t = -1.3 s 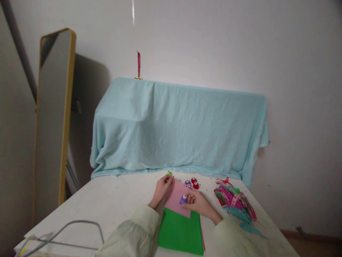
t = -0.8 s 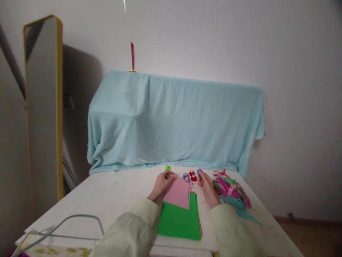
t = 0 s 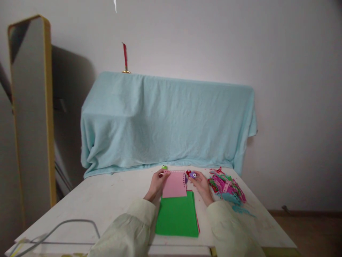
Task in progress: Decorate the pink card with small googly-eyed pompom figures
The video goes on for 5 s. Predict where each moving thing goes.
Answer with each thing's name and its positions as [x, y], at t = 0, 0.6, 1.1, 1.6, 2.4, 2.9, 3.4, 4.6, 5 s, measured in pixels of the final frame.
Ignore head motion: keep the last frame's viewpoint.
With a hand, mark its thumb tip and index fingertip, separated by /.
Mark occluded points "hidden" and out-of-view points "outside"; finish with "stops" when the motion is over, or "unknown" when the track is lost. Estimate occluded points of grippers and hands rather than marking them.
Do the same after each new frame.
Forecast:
pink card with punched edges: [175, 184] [175, 183] [175, 181] [177, 177] [178, 174] [173, 169] [174, 170] [177, 173] [181, 176]
purple googly-eyed figure: [193, 175] [197, 174] [191, 178] [192, 178] [191, 177] [190, 178] [191, 178] [186, 180] [186, 182]
left hand: [170, 173]/[170, 174] [169, 172]/[169, 174] [167, 171]/[168, 172] [170, 171]/[171, 170] [180, 181]/[180, 189] [175, 175]/[176, 185] [175, 176]/[176, 185] [178, 179]/[177, 187] [178, 180]/[177, 190]
right hand: [191, 178]/[193, 173] [195, 176]/[194, 173] [188, 180]/[186, 176] [188, 181]/[189, 176] [187, 181]/[188, 174] [190, 179]/[188, 174] [189, 181]/[188, 174] [186, 184]/[185, 180] [184, 186]/[183, 184]

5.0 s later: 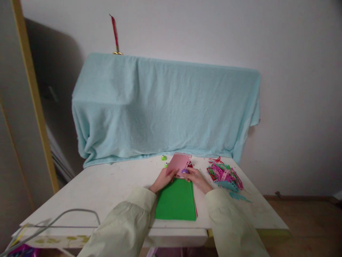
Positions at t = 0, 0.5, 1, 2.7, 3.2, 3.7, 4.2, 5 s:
purple googly-eyed figure: [185, 171] [185, 172] [185, 171] [197, 166] [198, 166] [197, 166] [196, 166] [193, 166]
right hand: [183, 175]/[182, 173] [183, 174]/[183, 174] [183, 174]/[182, 174] [201, 160]/[194, 169] [201, 160]/[199, 172] [201, 160]/[196, 169] unknown

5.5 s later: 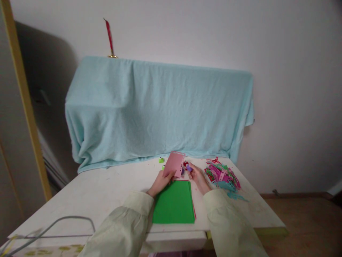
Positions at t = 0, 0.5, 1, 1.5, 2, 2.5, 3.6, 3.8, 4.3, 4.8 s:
pink card with punched edges: [174, 164] [169, 160] [169, 160] [169, 160] [167, 159] [165, 158] [167, 159] stops
left hand: [175, 171]/[173, 181] [171, 168]/[169, 177] [171, 169]/[169, 178] [171, 168]/[169, 178] [169, 167]/[168, 176] stops
right hand: [190, 164]/[188, 168] [190, 167]/[188, 167] [193, 164]/[193, 164] [191, 166]/[191, 164] [185, 173]/[188, 167] stops

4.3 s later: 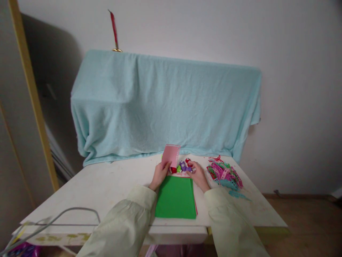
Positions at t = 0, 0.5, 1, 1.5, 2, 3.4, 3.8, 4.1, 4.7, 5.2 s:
left hand: [170, 162]/[170, 172] [171, 163]/[170, 172] [170, 162]/[170, 170] [169, 162]/[169, 169] [169, 162]/[169, 170] [171, 163]/[169, 169] [173, 165]/[171, 173] [175, 167]/[173, 173] stops
right hand: [189, 171]/[189, 164] [189, 172]/[188, 165] [188, 171]/[188, 164] [189, 171]/[188, 164] [190, 170]/[187, 165] [188, 170]/[186, 170] [188, 170]/[186, 170] [189, 171]/[186, 169] [190, 171]/[188, 166] [189, 171]/[189, 163]

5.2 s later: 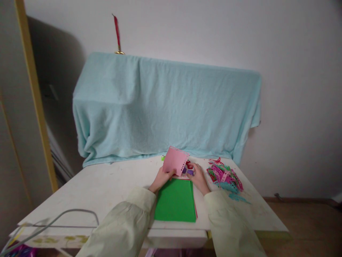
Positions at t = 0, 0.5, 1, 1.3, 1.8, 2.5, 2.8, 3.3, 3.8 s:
right hand: [189, 173]/[189, 165] [190, 170]/[193, 162] [190, 169]/[190, 163] [189, 170]/[189, 167] [188, 171]/[187, 168] [192, 167]/[193, 163] [191, 166]/[189, 161] [187, 170]/[186, 165] [186, 170]/[185, 166]

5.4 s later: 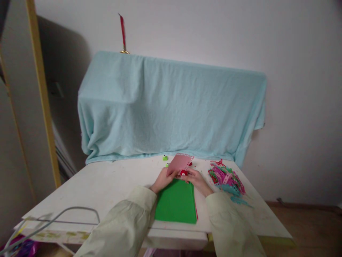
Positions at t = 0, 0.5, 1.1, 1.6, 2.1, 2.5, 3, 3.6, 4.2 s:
red googly-eyed figure: [184, 173] [185, 173] [184, 173] [185, 173] [186, 174] [184, 174] [184, 174] [185, 172] [188, 167]
right hand: [183, 177]/[182, 172] [183, 177]/[183, 174] [183, 177]/[182, 174] [183, 177]/[182, 174] [184, 175]/[182, 176] [183, 177]/[181, 175] [182, 177]/[181, 174] [183, 175]/[183, 173] [187, 170]/[187, 168]

